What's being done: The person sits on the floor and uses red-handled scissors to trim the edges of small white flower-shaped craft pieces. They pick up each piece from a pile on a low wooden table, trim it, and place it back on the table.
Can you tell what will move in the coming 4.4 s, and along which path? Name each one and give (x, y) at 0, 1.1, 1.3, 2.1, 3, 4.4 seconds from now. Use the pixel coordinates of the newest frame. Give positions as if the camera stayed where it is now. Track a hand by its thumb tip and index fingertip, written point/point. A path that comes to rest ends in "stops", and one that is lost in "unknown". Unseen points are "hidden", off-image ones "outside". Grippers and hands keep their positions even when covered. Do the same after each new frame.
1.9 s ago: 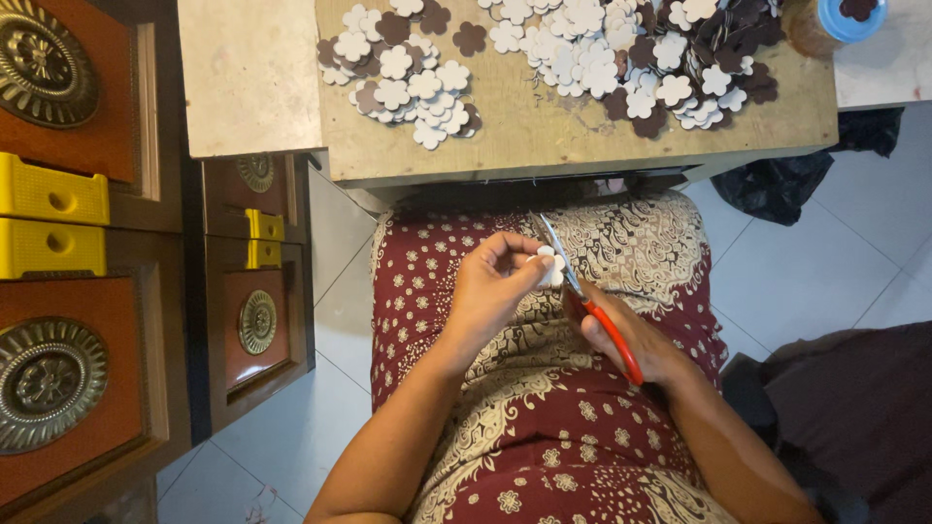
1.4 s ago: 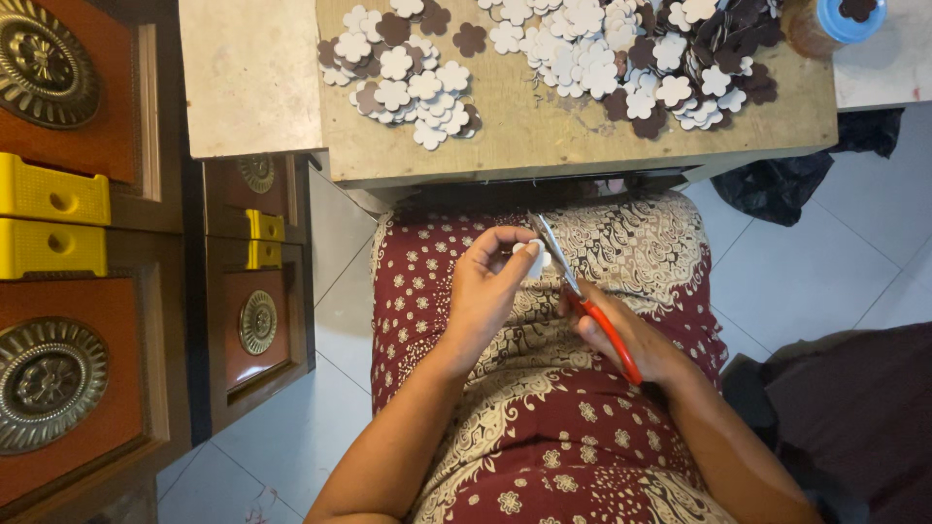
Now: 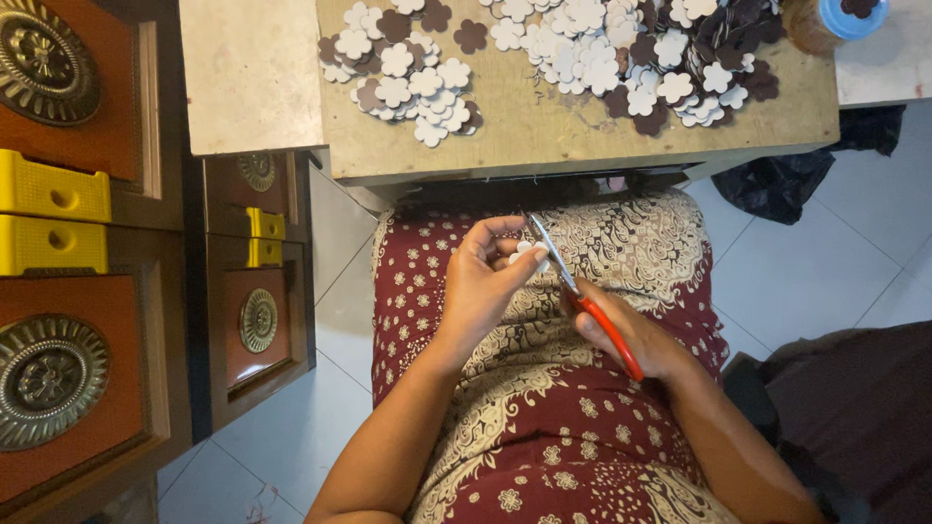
red-handled scissors: (581, 298) (581, 298) (583, 298) (583, 298) (580, 303) (593, 267)
white flower cutout with brown back: (530, 258) (527, 243) (530, 244) (529, 245) (520, 238) (526, 228)
left hand: (537, 254)/(521, 224) (532, 248)/(516, 215) (539, 250)/(522, 216) (535, 250)/(519, 219) (522, 244)/(506, 213) (517, 234)/(508, 203)
right hand: (582, 319)/(568, 317) (583, 316)/(579, 320) (585, 317)/(570, 314) (590, 318)/(576, 319) (582, 322)/(584, 329) (609, 272)/(571, 301)

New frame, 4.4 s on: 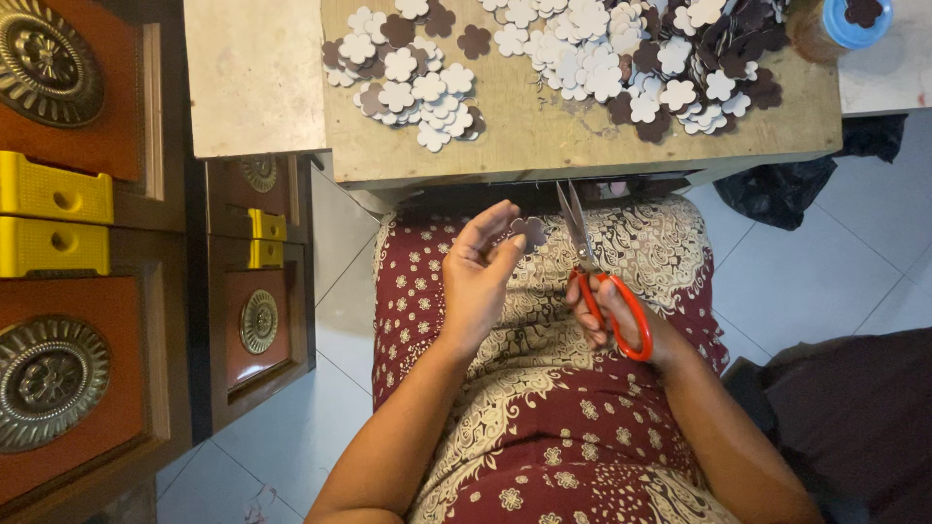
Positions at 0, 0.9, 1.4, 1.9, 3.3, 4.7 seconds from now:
red-handled scissors: (594, 272) (590, 271) (584, 273) (581, 258) (564, 258) (567, 259)
white flower cutout with brown back: (527, 233) (514, 229) (511, 229) (505, 226) (452, 84) hidden
left hand: (519, 239)/(509, 208) (472, 222)/(496, 203) (487, 226)/(496, 208) (501, 227)/(498, 208) (454, 76)/(447, 57) (469, 35)/(475, 45)
right hand: (610, 278)/(572, 306) (600, 281)/(571, 304) (590, 285)/(569, 304) (586, 264)/(568, 293) (574, 265)/(552, 291) (572, 266)/(554, 289)

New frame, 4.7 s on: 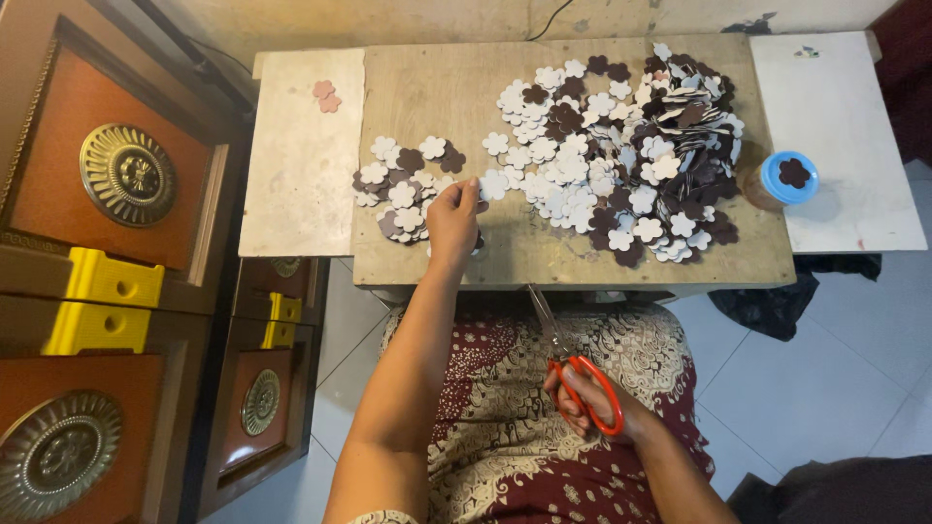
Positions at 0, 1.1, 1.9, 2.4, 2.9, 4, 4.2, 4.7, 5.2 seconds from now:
red-handled scissors: (562, 360) (566, 360) (564, 362) (635, 275) (599, 317) (576, 382) stops
white flower cutout: (510, 178) (509, 173) (514, 223) (559, 306) (530, 315) (536, 338) (537, 341) (531, 341) (520, 336)
left hand: (478, 170)/(483, 176) (508, 175)/(501, 153) (503, 225)/(485, 195) (541, 308)/(536, 283) (522, 307)/(522, 292) (534, 335)/(530, 316) (537, 336)/(533, 318) (533, 335)/(527, 315) (524, 331)/(517, 311)
right hand: (566, 367)/(550, 388) (557, 374)/(548, 390) (561, 383)/(551, 390) (575, 303)/(588, 292) (578, 342)/(562, 321) (578, 419)/(548, 377) (579, 420)/(554, 365) (584, 417)/(551, 384) (583, 420)/(570, 414)

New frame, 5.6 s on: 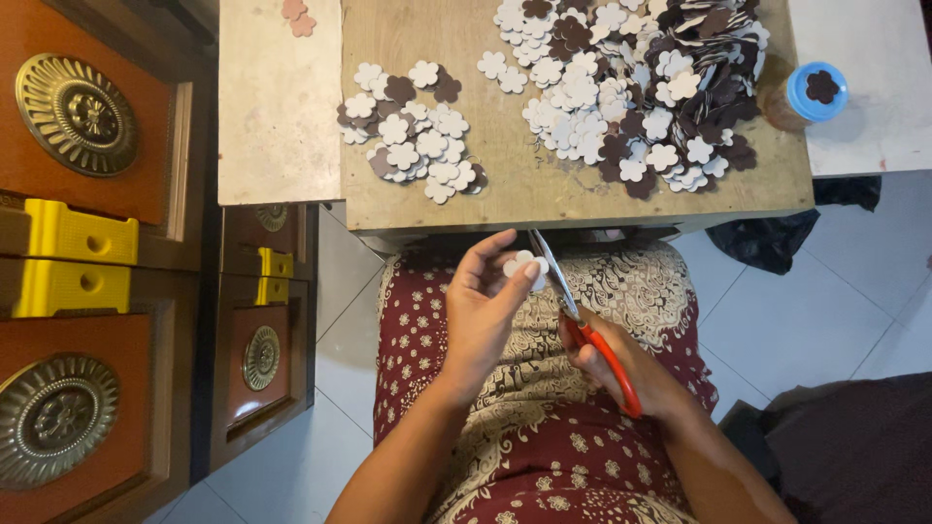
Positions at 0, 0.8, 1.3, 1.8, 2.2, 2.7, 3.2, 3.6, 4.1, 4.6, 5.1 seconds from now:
white flower cutout: (526, 271) (532, 274) (531, 274) (528, 272) (525, 267) (519, 262) (520, 261) (532, 263) (559, 273) stops
left hand: (527, 267)/(513, 237) (543, 277)/(530, 249) (542, 278)/(526, 244) (538, 277)/(521, 242) (531, 273)/(513, 238) (521, 266)/(501, 234) (513, 261)/(493, 230) (530, 265)/(515, 239) (560, 278)/(555, 275) (562, 279)/(556, 282) (555, 276)/(550, 275)
right hand: (590, 355)/(570, 349) (590, 356)/(558, 313) (593, 358)/(555, 324) (592, 359)/(570, 350) (593, 356)/(575, 352) (588, 359)/(578, 361) (589, 360)/(584, 366) (587, 353)/(559, 346) (599, 354)/(554, 333) (593, 356)/(561, 337) (592, 356)/(565, 338)

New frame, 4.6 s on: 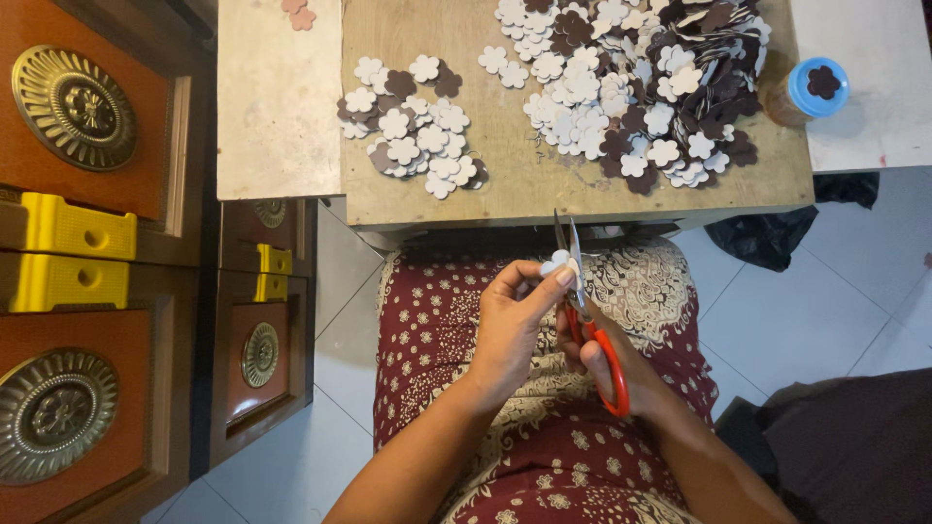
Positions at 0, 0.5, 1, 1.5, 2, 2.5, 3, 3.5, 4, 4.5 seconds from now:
white flower cutout: (559, 269) (553, 269) (543, 267) (520, 260) (517, 258) (522, 258) (533, 264) stops
left hand: (563, 275)/(557, 278) (556, 272)/(551, 271) (543, 265)/(541, 262) (529, 259)/(530, 254) (522, 258)/(526, 251) (530, 263)/(528, 253) (542, 270)/(537, 258) (538, 270)/(532, 255) (544, 271)/(537, 259) (535, 270)/(526, 251)
right hand: (594, 351)/(562, 333) (593, 351)/(565, 334) (592, 350)/(569, 341) (588, 353)/(572, 347) (588, 354)/(575, 349) (586, 352)/(561, 341) (588, 349)/(558, 325) (594, 348)/(572, 341) (592, 350)/(565, 333) (593, 350)/(573, 343)

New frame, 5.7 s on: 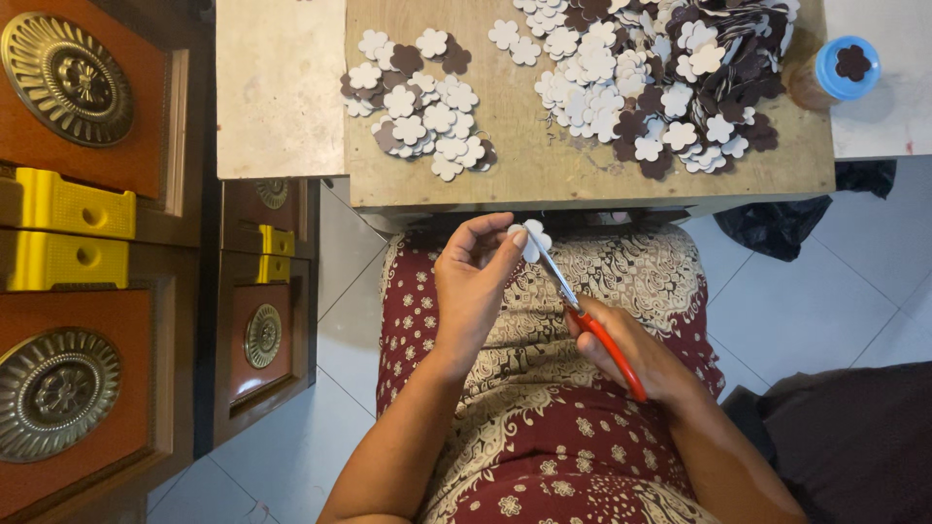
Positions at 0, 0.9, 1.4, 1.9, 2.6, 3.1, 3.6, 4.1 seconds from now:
white flower cutout: (529, 240) (568, 255) (565, 253) (560, 261) (558, 263) (555, 263) (545, 262) (535, 257)
left hand: (519, 237)/(510, 218) (572, 261)/(567, 264) (569, 261)/(564, 262) (561, 257)/(559, 251) (559, 256)/(558, 248) (555, 256)/(555, 247) (545, 255)/(543, 241) (534, 251)/(531, 235)
right hand: (587, 341)/(583, 344) (600, 337)/(563, 316) (603, 334)/(570, 320) (597, 334)/(562, 307) (609, 337)/(565, 321) (607, 336)/(564, 311) (603, 337)/(573, 330) (602, 343)/(584, 340)

